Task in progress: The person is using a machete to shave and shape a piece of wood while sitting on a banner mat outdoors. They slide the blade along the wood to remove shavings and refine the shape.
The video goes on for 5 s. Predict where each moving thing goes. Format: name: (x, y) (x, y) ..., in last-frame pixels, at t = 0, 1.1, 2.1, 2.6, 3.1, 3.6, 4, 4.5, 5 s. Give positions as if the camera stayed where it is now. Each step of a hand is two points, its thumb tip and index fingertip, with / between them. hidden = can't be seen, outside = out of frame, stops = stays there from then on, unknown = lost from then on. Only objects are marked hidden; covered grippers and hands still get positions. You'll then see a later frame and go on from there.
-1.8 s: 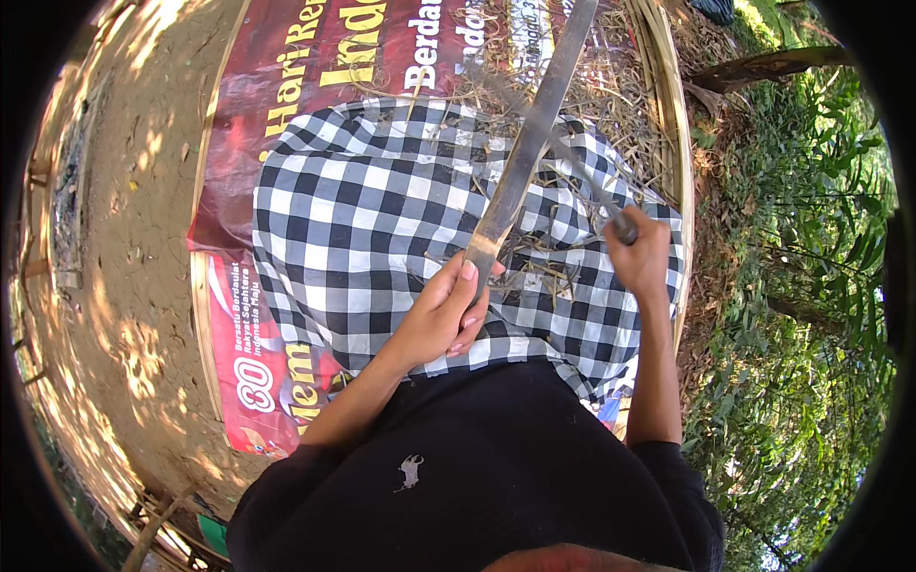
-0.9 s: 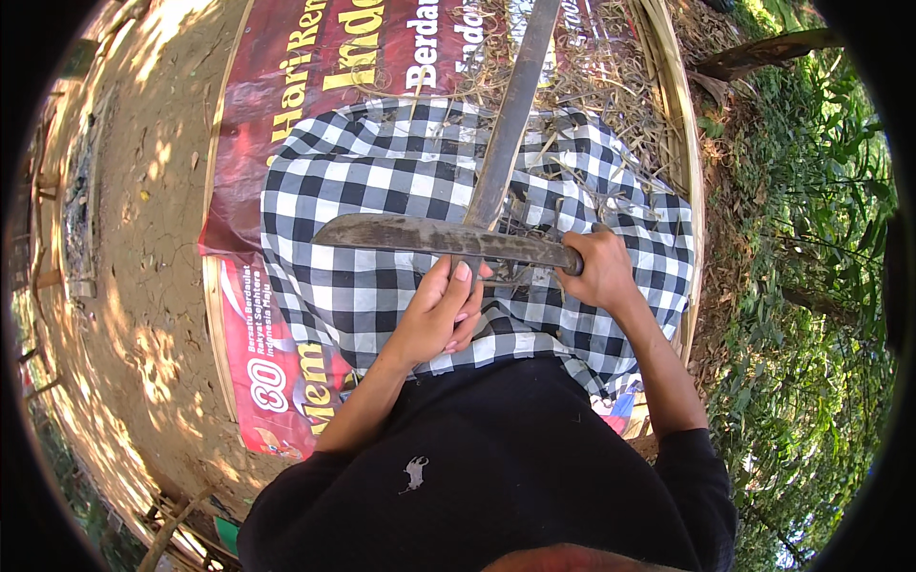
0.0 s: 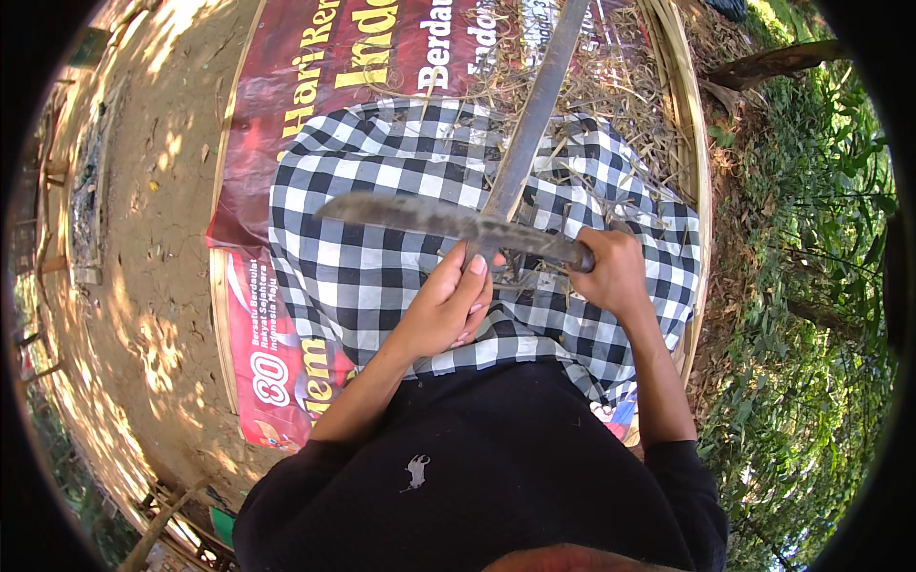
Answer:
machete: (469, 229) (516, 154) (590, 185) (459, 236) (479, 211) (454, 200) (605, 84) (484, 210) (521, 166)
long dark bamboo strip: (530, 129) (530, 130) (512, 135) (534, 138) (511, 124) (497, 121) (512, 136) (541, 142) (531, 133)
left hand: (480, 259)/(504, 264) (485, 249)/(502, 258) (477, 256)/(493, 265) (490, 259)/(503, 269) (479, 244)/(492, 250) (475, 247)/(487, 253) (470, 263)/(487, 273) (484, 276)/(497, 285) (484, 255)/(502, 270)
right hand: (578, 256)/(588, 252) (593, 226)/(602, 224) (606, 219)/(613, 222) (559, 271)/(566, 258) (571, 238)/(582, 228) (560, 239)/(569, 233) (621, 191)/(629, 201) (584, 246)/(593, 235) (583, 243)/(591, 246)

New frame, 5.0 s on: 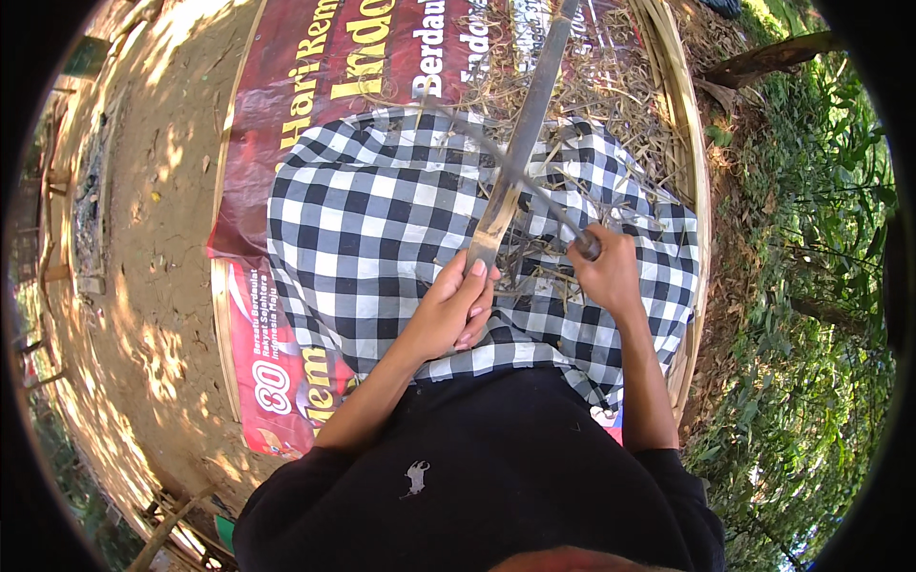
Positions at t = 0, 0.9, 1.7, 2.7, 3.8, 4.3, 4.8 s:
machete: (515, 173) (456, 243) (490, 196) (440, 258) (523, 160) (456, 228) (454, 238)
long dark bamboo strip: (522, 140) (518, 163) (517, 159) (549, 158) (541, 150) (552, 145) (555, 148)
left hand: (479, 263)/(498, 277) (490, 274)/(499, 283) (490, 266)/(505, 278) (502, 271)/(505, 276) (502, 270)/(505, 282) (505, 256)/(514, 279) (507, 259)/(507, 271)
right hand: (579, 248)/(588, 250) (551, 281)/(562, 278) (581, 267)/(592, 267) (554, 273)/(560, 258) (604, 217)/(612, 213) (571, 273)/(578, 260) (558, 259)/(568, 247)

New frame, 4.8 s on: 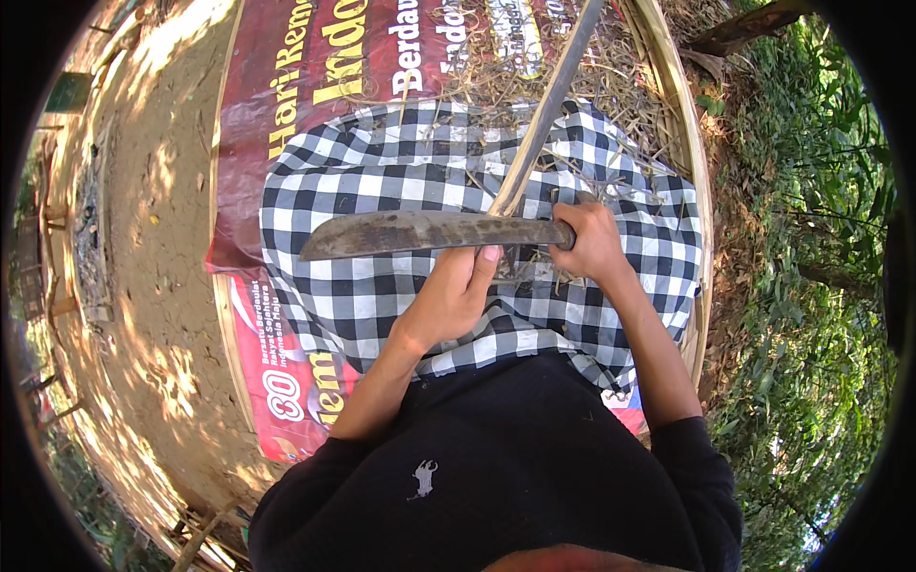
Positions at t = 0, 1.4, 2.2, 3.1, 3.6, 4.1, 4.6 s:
machete: (447, 230) (439, 227) (443, 213) (478, 110) (444, 201) (480, 204) (461, 183)
long dark bamboo strip: (538, 129) (508, 116) (508, 122) (507, 118) (503, 114) (528, 117) (480, 115)
left hand: (499, 246)/(501, 259) (482, 249)/(493, 263) (477, 245)/(492, 264) (482, 252)/(497, 268) (469, 238)/(487, 258) (486, 240)/(495, 257) (453, 229)/(478, 251)
right hand: (555, 242)/(564, 229) (552, 210)/(562, 196) (558, 244)/(567, 231) (568, 189)/(577, 184) (562, 240)/(568, 222) (578, 205)/(587, 192) (574, 226)/(581, 217)

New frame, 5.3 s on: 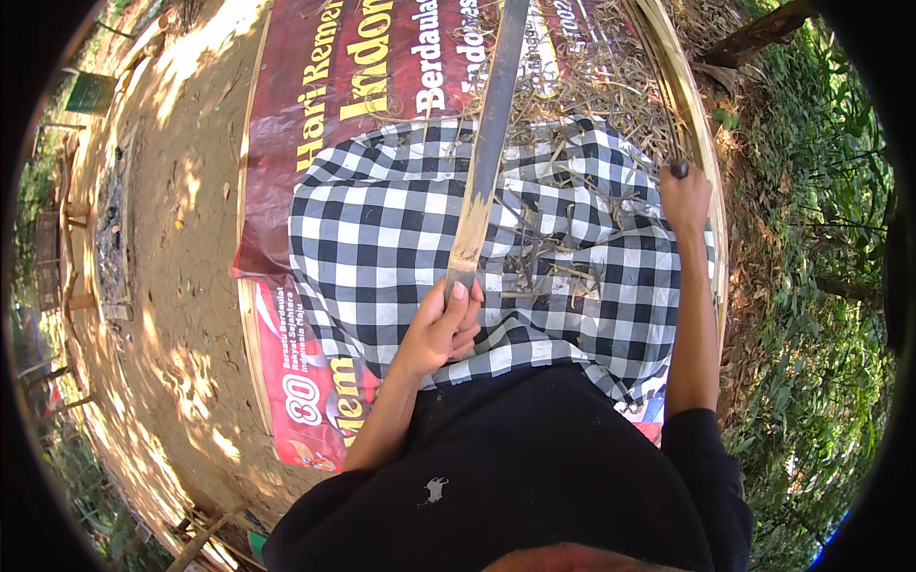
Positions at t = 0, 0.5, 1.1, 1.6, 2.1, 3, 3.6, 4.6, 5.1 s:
machete: (670, 136) (460, 218) (618, 198) (501, 231) (486, 236) (485, 258) (484, 261) (539, 167) (491, 236)
long dark bamboo strip: (487, 154) (503, 138) (512, 150) (520, 166) stops
left hand: (459, 280)/(478, 298) (459, 257)/(485, 282) (467, 268)/(498, 295) (487, 271)/(513, 275) (501, 269)/(516, 293) (500, 273)/(514, 299) (503, 268)/(515, 293) (507, 273)/(519, 298) (507, 279)/(515, 301)
right hand: (667, 169)/(669, 176) (571, 250)/(580, 236) (623, 219)/(629, 223) (585, 276)/(597, 272) (571, 274)/(591, 268) (584, 282)/(594, 268) (585, 263)/(592, 254) (598, 219)/(603, 220) (580, 245)/(586, 240)

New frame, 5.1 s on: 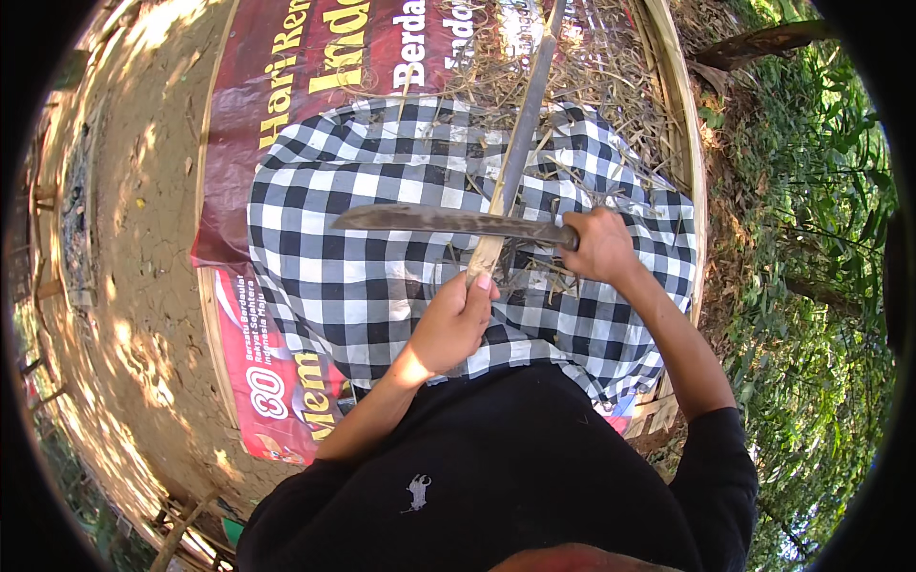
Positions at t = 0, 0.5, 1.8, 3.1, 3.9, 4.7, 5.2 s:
machete: (469, 223) (523, 129) (505, 170) (600, 91) (518, 157) (486, 202) (567, 125)
long dark bamboo strip: (517, 154) (517, 157) (517, 157) (512, 162) (522, 173) (507, 176) (510, 184)
left hand: (489, 276)/(495, 299) (488, 274)/(497, 299) (487, 279)/(486, 297) (465, 301)/(473, 325) (470, 290)/(486, 319) (454, 280)/(468, 311) (462, 292)/(478, 327)
right hand: (564, 240)/(570, 235) (584, 200)/(591, 198) (580, 205)/(590, 203) (622, 139)/(624, 139) (583, 220)/(588, 220) (573, 238)/(577, 226) (599, 199)/(603, 197)

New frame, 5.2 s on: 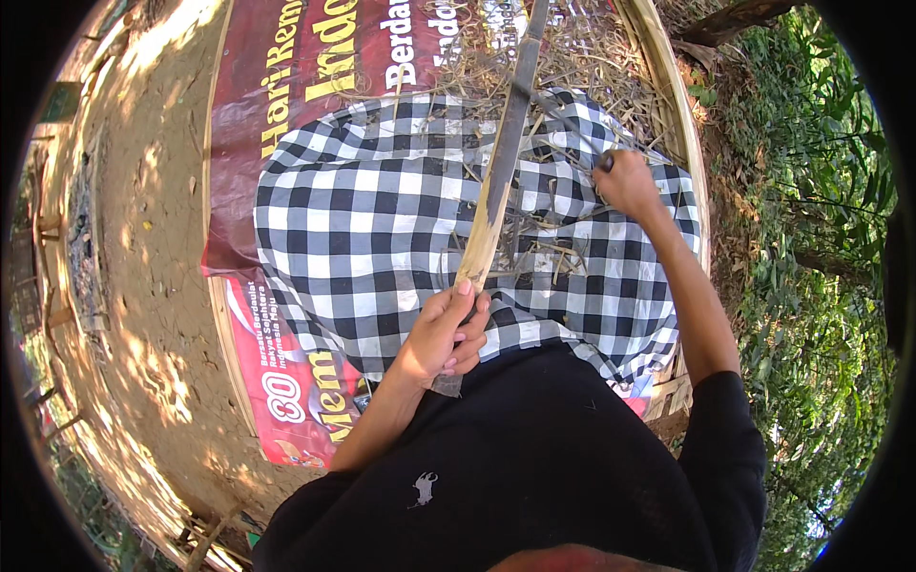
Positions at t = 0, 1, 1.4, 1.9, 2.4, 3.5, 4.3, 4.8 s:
machete: (555, 112) (471, 202) (470, 203) (517, 133) (554, 122) (465, 228) (465, 195) (474, 182)
long dark bamboo strip: (502, 169) (496, 152) (496, 156) (500, 155) (501, 158) (498, 154) (500, 147) (500, 143)
left hand: (465, 277)/(484, 311) (437, 272)/(455, 302) (441, 278)/(459, 307) (447, 279)/(462, 309) (444, 279)/(466, 309) (457, 279)/(474, 277) (447, 265)/(475, 276) (451, 265)/(473, 278)
right hand: (594, 180)/(598, 178) (563, 226)/(567, 219) (566, 210)/(570, 205) (579, 188)/(583, 187) (588, 166)/(590, 167) (550, 256)/(555, 230) (540, 254)/(549, 241) (545, 243)/(558, 235)

